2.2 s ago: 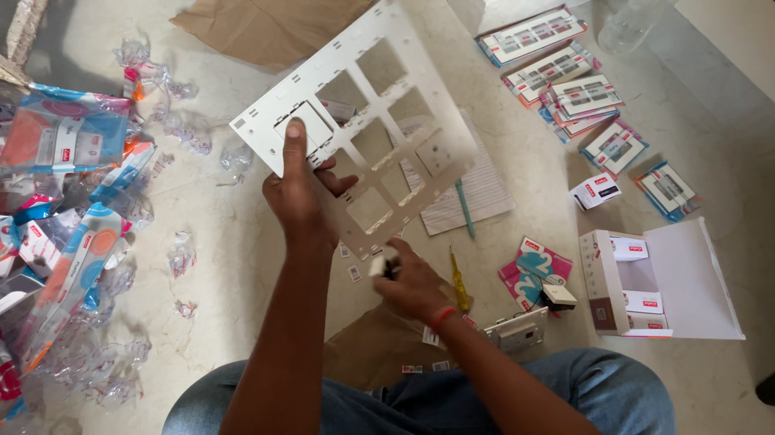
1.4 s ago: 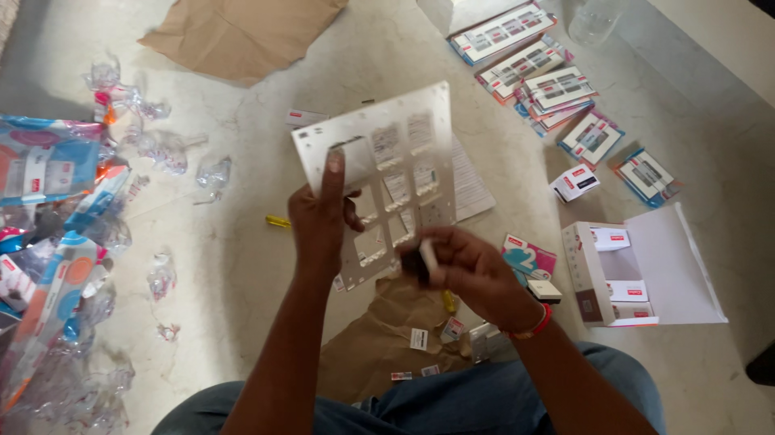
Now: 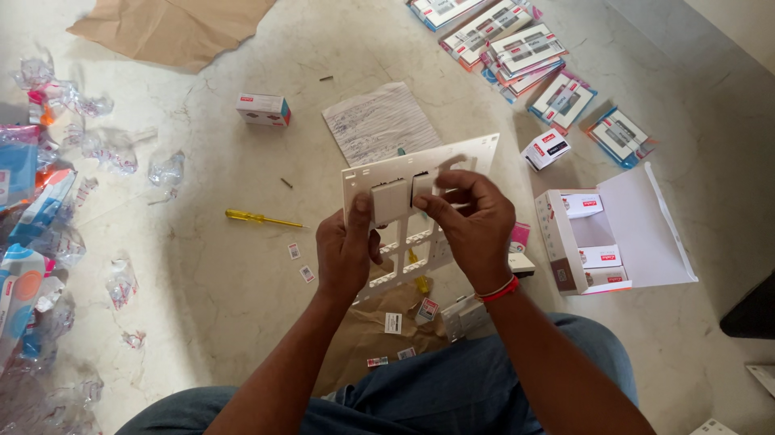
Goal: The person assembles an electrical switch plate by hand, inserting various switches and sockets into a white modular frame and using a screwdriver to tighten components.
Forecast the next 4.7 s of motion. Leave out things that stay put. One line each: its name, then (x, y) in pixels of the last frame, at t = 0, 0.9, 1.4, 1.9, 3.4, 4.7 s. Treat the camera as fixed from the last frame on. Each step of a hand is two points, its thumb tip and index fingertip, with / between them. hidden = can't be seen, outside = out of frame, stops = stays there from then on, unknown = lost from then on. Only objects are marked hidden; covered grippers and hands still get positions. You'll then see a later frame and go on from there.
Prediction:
white modular switch frame: (415, 217) (422, 218) (379, 193) (264, 134) (367, 246) (386, 242)
white rocker switch with black back: (423, 190) (437, 199) (372, 159) (223, 101) (344, 217) hidden
left hand: (360, 197)/(385, 222) (382, 210)/(386, 232) (304, 172)/(342, 202) (192, 131)/(214, 137) (336, 243)/(290, 237) (366, 209)/(333, 190)
right hand: (422, 199)/(441, 180) (434, 201)/(447, 199) (468, 178)/(488, 156) (416, 228)/(425, 216) (423, 250)/(427, 234) (543, 145)/(546, 125)

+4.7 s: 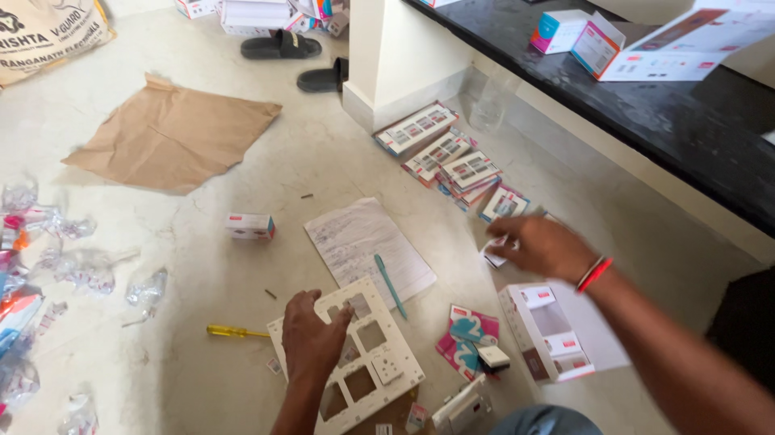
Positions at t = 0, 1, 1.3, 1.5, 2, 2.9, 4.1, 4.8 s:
large white carton with flap lid: hidden outside outside outside (487, 8) (346, 257) (366, 288) (14, 254)
small white switch box: hidden hidden hidden hidden outside (343, 259) hidden (472, 222)
small white switch box: hidden hidden hidden hidden hidden (347, 317) hidden (466, 247)
left hand: (347, 310)/(314, 294) (357, 287)/(337, 283) (356, 285)/(339, 286) (356, 285)/(339, 289) (354, 263)/(344, 264) (322, 272)/(296, 256) (368, 276)/(332, 288) outside
right hand: (493, 247)/(493, 231) outside (449, 17)/outside (453, 11)/outside (475, 57)/(502, 28) (370, 312)/(376, 282) (357, 341)/(367, 261) (470, 247)/(468, 233)

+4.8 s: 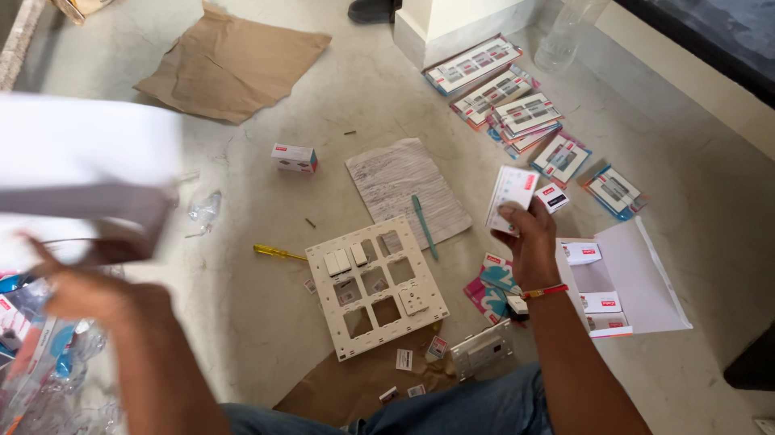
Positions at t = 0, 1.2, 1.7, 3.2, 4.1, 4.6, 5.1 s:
small white switch box: (515, 187) (449, 238) (444, 242) (397, 235) (376, 229) (367, 226) (360, 227)
small white switch box: (506, 214) (466, 223) (465, 224) (458, 223) stops
left hand: (46, 236)/(63, 244) (292, 206)/(283, 203) (153, 204)/(131, 191) (359, 229)/(389, 233) (339, 206)/(382, 226) (325, 209)/(367, 222) (345, 209)/(360, 215)
right hand: (510, 214)/(509, 199) (448, 260)/(469, 233) (450, 263)/(467, 240) (414, 250)/(425, 222) (398, 266)/(394, 234) (374, 277)/(380, 263) (441, 320)/(355, 341)

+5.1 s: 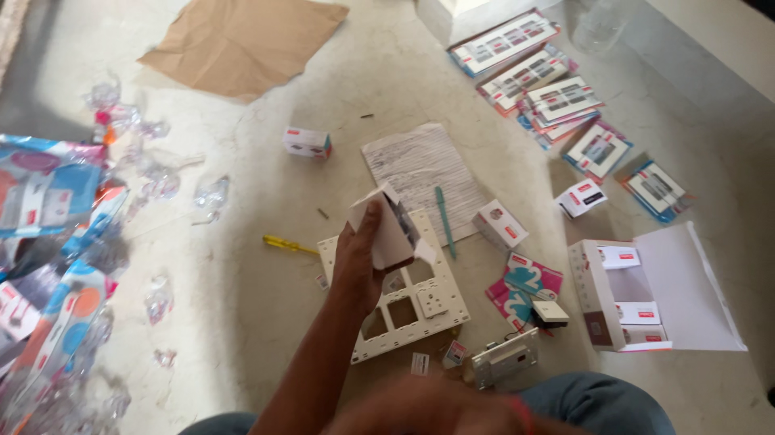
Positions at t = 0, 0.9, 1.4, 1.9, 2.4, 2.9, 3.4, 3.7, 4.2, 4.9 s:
small white switch box: (390, 230) (435, 259) (434, 238) (100, 231) (113, 248) stops
yellow tester screwdriver: hidden hidden hidden hidden hidden hidden (445, 305) (456, 296) (446, 241) (436, 241)
black and white switch module: hidden hidden hidden hidden (479, 245) (435, 241) (376, 237) (388, 231) (399, 225) (411, 231)
left hand: (371, 203)/(386, 207) (449, 240)/(429, 222) (448, 261)/(412, 221) (161, 221)/(73, 222) (383, 253)/(362, 230) (380, 211)/(387, 236) (372, 202)/(375, 217) (384, 218)/(374, 217) (397, 221)/(396, 210) (408, 228)/(413, 230)
right hand: (486, 357)/(382, 362) (467, 222)/(443, 224) (460, 240)/(420, 247) (479, 234)/(471, 228) (461, 256)/(473, 242) (461, 296)/(480, 293) (454, 326)/(465, 310) (464, 315)/(473, 309) (447, 253)/(441, 232) (441, 250)/(438, 233)

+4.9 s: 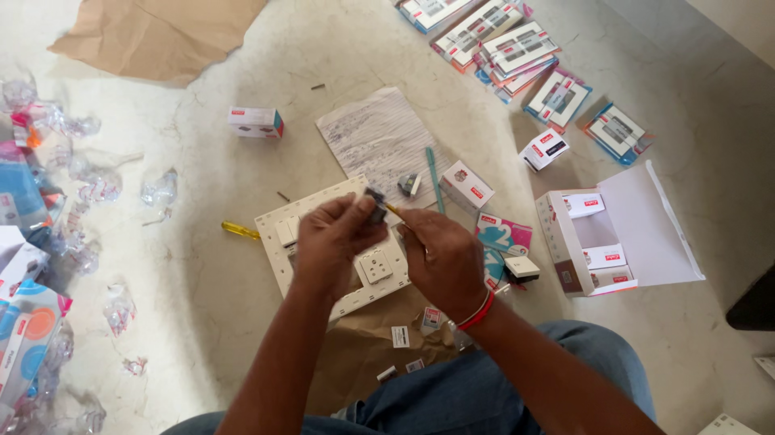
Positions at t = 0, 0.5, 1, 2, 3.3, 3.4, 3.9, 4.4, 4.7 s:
yellow tester screwdriver: (400, 214) (426, 205) (398, 214) (449, 206) (431, 211) (438, 209) (436, 206) (448, 204) (449, 212)
black and white switch module: (373, 205) (373, 211) (376, 212) (403, 227) (389, 233) (394, 244) (389, 245) (409, 241) (395, 218)
left hand: (370, 203)/(376, 203) (354, 194)/(378, 211) (362, 195)/(375, 218) (398, 212)/(409, 225) (381, 210)/(396, 228) (400, 215)/(401, 242) (388, 210)/(402, 232) (410, 244)/(400, 230) (408, 229)/(403, 215)
right hand: (406, 223)/(401, 206) (418, 213)/(418, 198) (406, 226)/(403, 209) (433, 210)/(434, 198) (422, 217)/(421, 219) (417, 217)/(417, 222) (414, 226)/(404, 214) (420, 210)/(420, 228) (419, 209)/(416, 217)

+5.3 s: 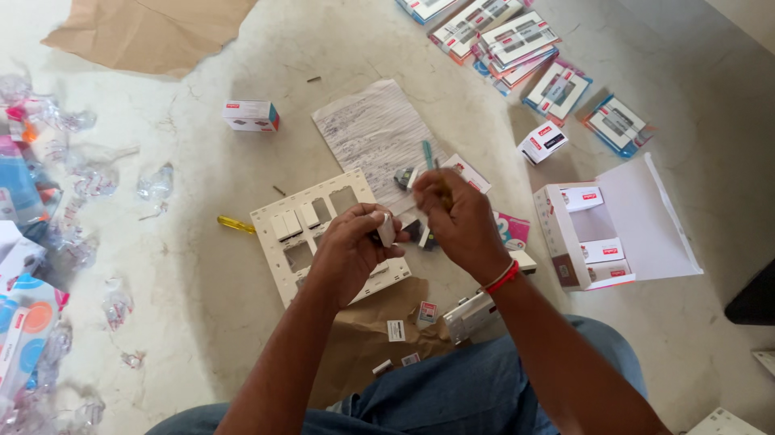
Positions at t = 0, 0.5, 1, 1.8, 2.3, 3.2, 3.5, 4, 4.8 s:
yellow tester screwdriver: (443, 197) (398, 223) (451, 190) (423, 201) (413, 208) (424, 216) (423, 186) (410, 196) (408, 197)
black and white switch module: (381, 231) (369, 243) (368, 257) (392, 237) (362, 224) (412, 273) (435, 292) stops
black and white switch module: hidden hidden (409, 228) (409, 228) (409, 228) (409, 228) (410, 210) (379, 197) (382, 200)
left hand: (376, 216)/(387, 213) (370, 208)/(380, 215) (384, 232)/(386, 234) (413, 242)/(402, 219) (366, 215)/(365, 210) (421, 290)/(413, 261) (396, 227)/(389, 209) (371, 203)/(377, 194) (381, 210)/(381, 196)
right hand: (418, 198)/(418, 190) (377, 243)/(378, 235) (427, 188)/(423, 194) (400, 211)/(403, 223) (397, 208)/(394, 223) (420, 242)/(437, 212) (401, 233)/(405, 194) (419, 205)/(414, 196) (413, 205)/(410, 194)

